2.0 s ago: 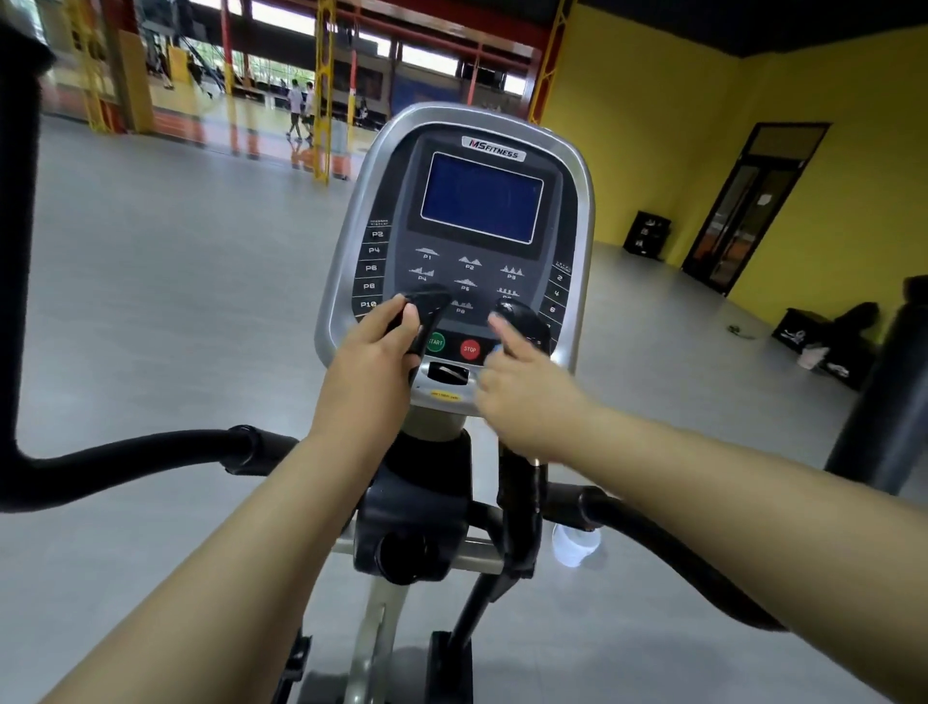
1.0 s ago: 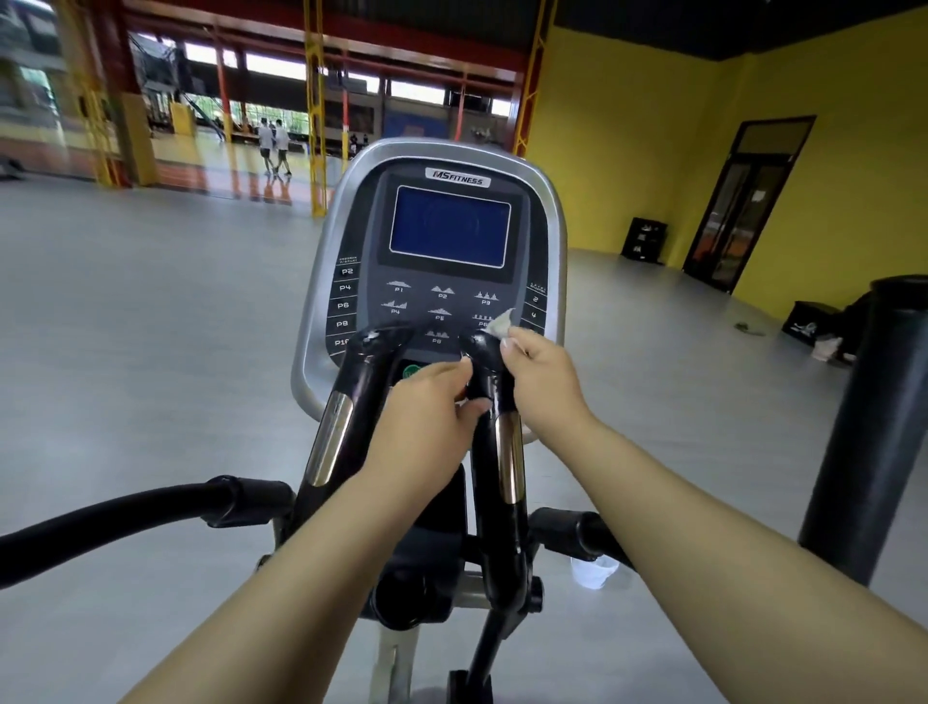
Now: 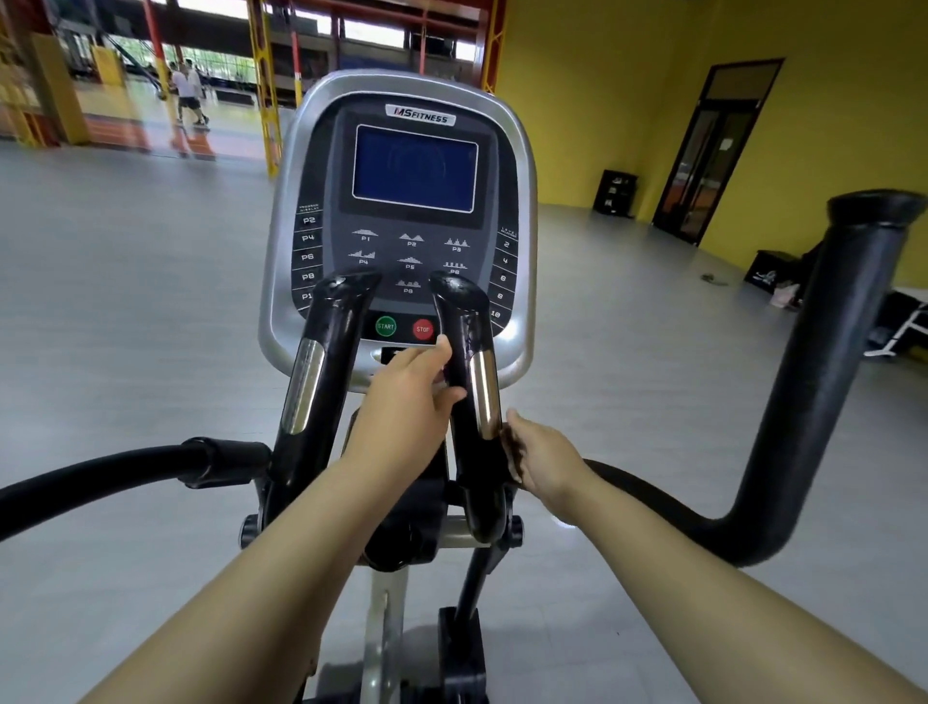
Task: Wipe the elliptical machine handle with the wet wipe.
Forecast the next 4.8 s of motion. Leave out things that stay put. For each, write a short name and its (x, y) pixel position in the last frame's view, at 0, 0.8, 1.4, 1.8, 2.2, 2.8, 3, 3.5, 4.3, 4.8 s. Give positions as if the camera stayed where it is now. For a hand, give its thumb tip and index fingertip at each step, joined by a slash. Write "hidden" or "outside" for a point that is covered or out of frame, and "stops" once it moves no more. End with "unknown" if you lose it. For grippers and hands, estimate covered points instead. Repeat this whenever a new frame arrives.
crumpled soiled wet wipe: (509, 443) (377, 257) (333, 280) (331, 319) (294, 445) (344, 430) (386, 282) (341, 403) hidden hidden
left hand: (454, 383)/(451, 334) (338, 352)/(327, 322) (335, 353)/(313, 357) (299, 418)/(311, 405) (273, 451)/(297, 431) (304, 412)/(315, 381) (304, 410)/(311, 382) (292, 422)/(295, 416) (208, 453)/(208, 455) (193, 446)/(192, 456)
right hand: (501, 412)/(483, 459) (382, 262)/(365, 243) (368, 280)/(327, 283) (361, 333)/(334, 318) (299, 453)/(285, 444) (350, 408)/(331, 403) (388, 306)/(364, 292) (352, 403)/(331, 391) (285, 351)/(291, 345) (284, 357)/(296, 351)

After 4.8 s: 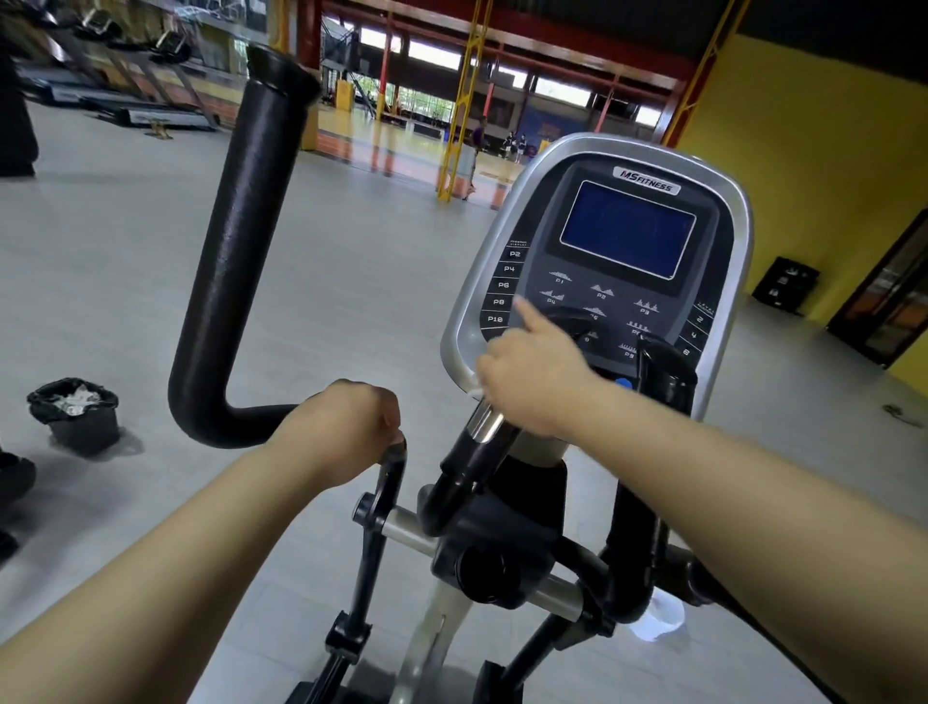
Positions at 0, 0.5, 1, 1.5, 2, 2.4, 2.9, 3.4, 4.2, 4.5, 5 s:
crumpled soiled wet wipe: hidden (543, 297) (525, 384) (505, 480) (509, 457) (460, 351) (355, 101) (235, 39) (255, 171) (219, 307) (275, 93)
left hand: (398, 423)/(393, 431) (492, 414)/(490, 385) (492, 433)/(500, 404) (467, 452)/(486, 421) (457, 481)/(457, 466) (402, 419)/(391, 411) (267, 192)/(239, 128) (260, 174)/(233, 147) (187, 290)/(218, 258) (129, 306)/(199, 276) (175, 282)/(210, 275)
right hand: (486, 371)/(492, 367) (567, 286)/(554, 303) (553, 307)/(530, 350) (484, 413)/(475, 439) (521, 458)/(505, 440) (468, 344)/(452, 330) (370, 86)/(349, 54) (256, 15)/(228, 35) (286, 187)/(269, 146) (235, 334)/(225, 297) (285, 97)/(283, 86)

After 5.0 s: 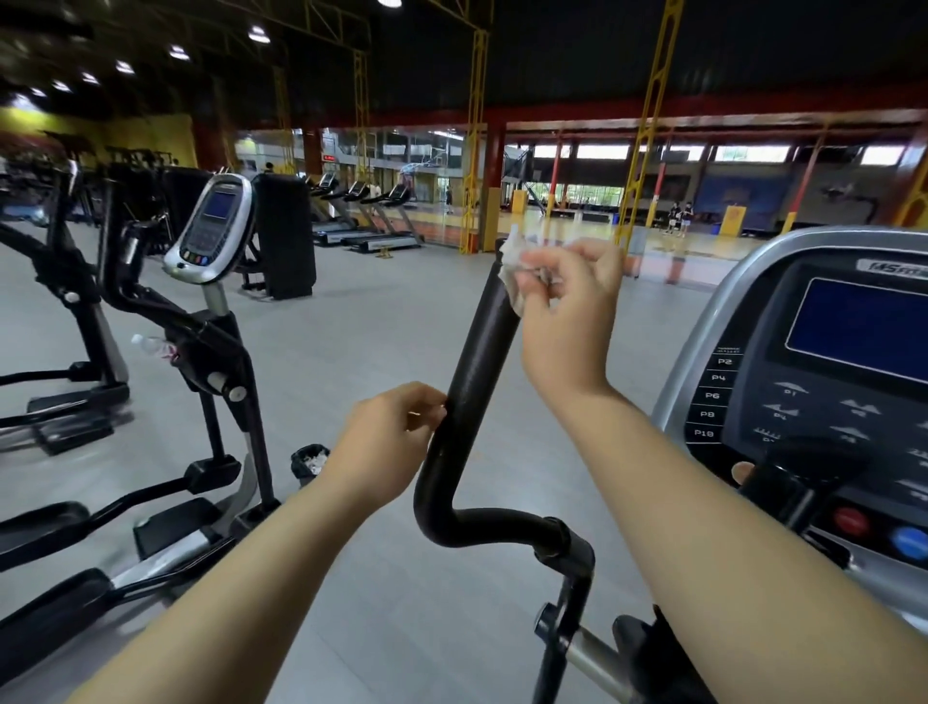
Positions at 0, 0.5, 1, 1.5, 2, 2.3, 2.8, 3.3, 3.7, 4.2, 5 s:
crumpled soiled wet wipe: (515, 269) (453, 494) (546, 279) (466, 488) (478, 447) (485, 421) (501, 370) (466, 285) (516, 245) (460, 396) (420, 455)
left hand: (431, 411)/(454, 405) (423, 433)/(457, 409) (476, 375)/(474, 343) (471, 372)/(467, 341) (470, 379)/(467, 351) (469, 380)/(467, 356) (464, 367)/(478, 347) (455, 288)/(451, 270) (491, 266)/(506, 257) (451, 418)/(456, 414) (402, 495)/(432, 459)
right hand: (522, 270)/(520, 262) (464, 497)/(440, 500) (554, 291)/(547, 262) (467, 472)/(476, 482) (528, 301)/(500, 282) (476, 414)/(447, 394) (495, 387)/(507, 365) (547, 278)/(545, 235) (549, 268)/(538, 250) (488, 345)/(535, 283) (474, 392)/(478, 371)

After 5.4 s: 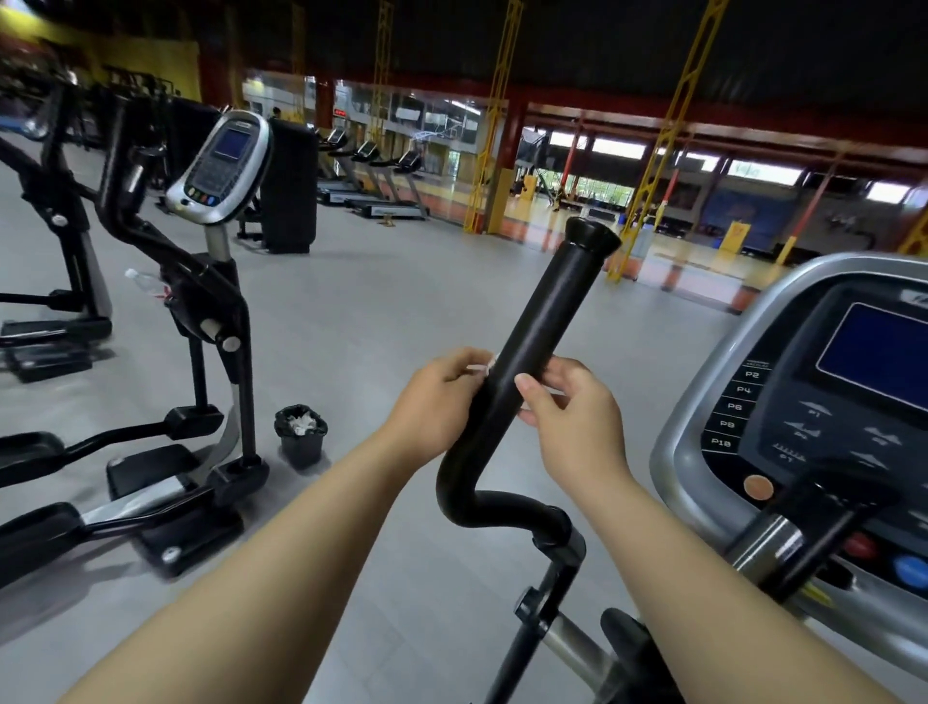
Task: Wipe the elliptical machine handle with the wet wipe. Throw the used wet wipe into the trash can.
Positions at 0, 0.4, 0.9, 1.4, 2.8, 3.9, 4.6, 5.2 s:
crumpled soiled wet wipe: (490, 364) (515, 352) (550, 336) (587, 318) (488, 515) outside outside hidden
left hand: (479, 378)/(505, 371) (507, 401)/(514, 412) (560, 323)/(571, 308) (577, 304)/(573, 314) (476, 553)/(487, 538) outside outside unknown
right hand: (520, 374)/(524, 355) (520, 371)/(518, 361) (587, 352)/(577, 328) (565, 398)/(575, 405) (548, 553)/(545, 530) outside outside unknown

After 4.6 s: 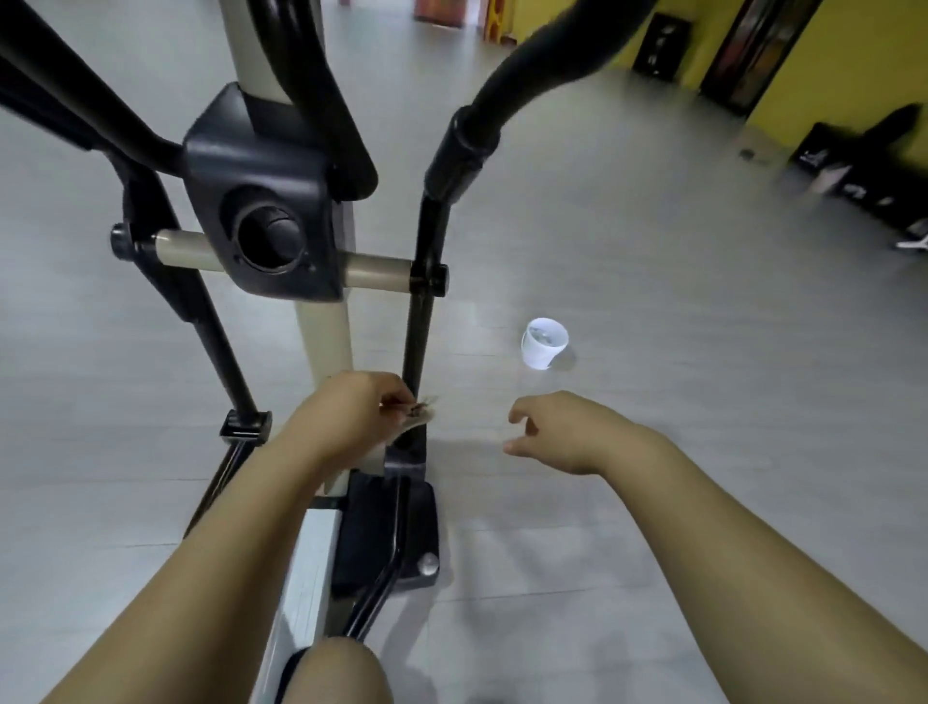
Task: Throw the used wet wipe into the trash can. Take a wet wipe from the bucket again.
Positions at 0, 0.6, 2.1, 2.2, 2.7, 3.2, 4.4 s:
crumpled soiled wet wipe: (416, 414) (686, 459) (660, 230) (643, 230) (572, 255) (540, 316) hidden
left hand: (408, 408)/(419, 406) (673, 448)/(686, 449) (657, 234)/(652, 223) (643, 231)/(639, 232) (568, 253)/(570, 255) (537, 311)/(540, 314) (548, 316)/(543, 309)
right hand: (504, 443)/(511, 418) (761, 489)/(741, 458) (667, 229)/(662, 232) (650, 230)/(645, 230) (598, 261)/(596, 265) (561, 326)/(558, 329) (554, 314)/(552, 313)

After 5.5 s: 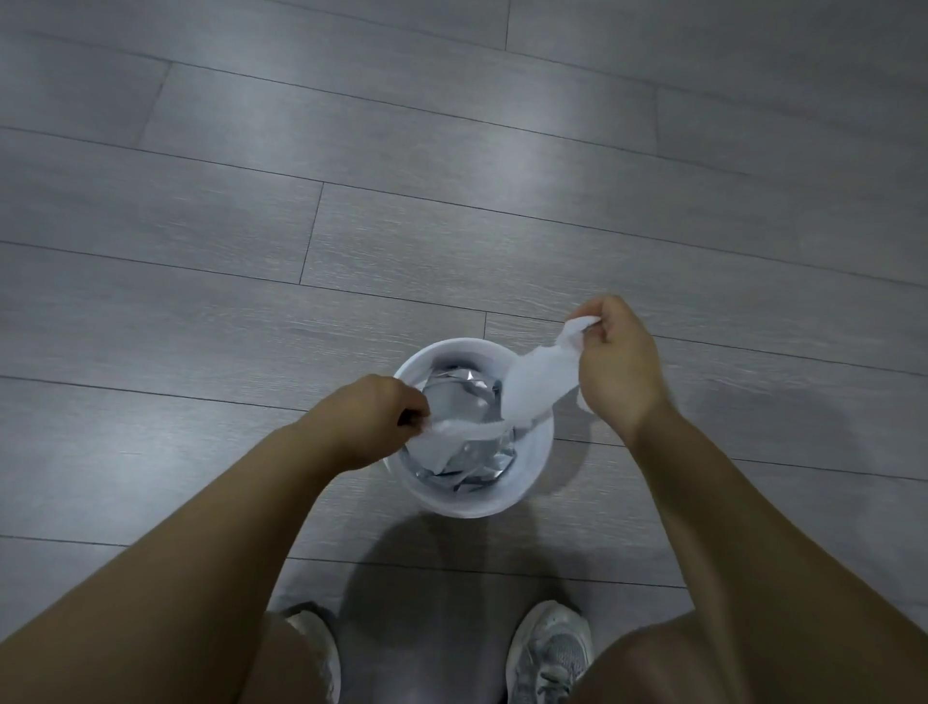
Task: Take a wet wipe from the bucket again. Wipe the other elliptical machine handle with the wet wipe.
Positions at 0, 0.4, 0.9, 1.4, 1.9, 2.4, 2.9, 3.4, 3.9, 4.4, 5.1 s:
clean white wet wipe: (542, 377) (583, 369) (542, 319) hidden hidden hidden hidden hidden hidden hidden hidden
left hand: (417, 422)/(427, 422) (445, 417)/(458, 400) (476, 349)/(482, 360) unknown
right hand: (599, 324)/(567, 320) (615, 314)/(585, 309) (581, 319)/(564, 289) unknown

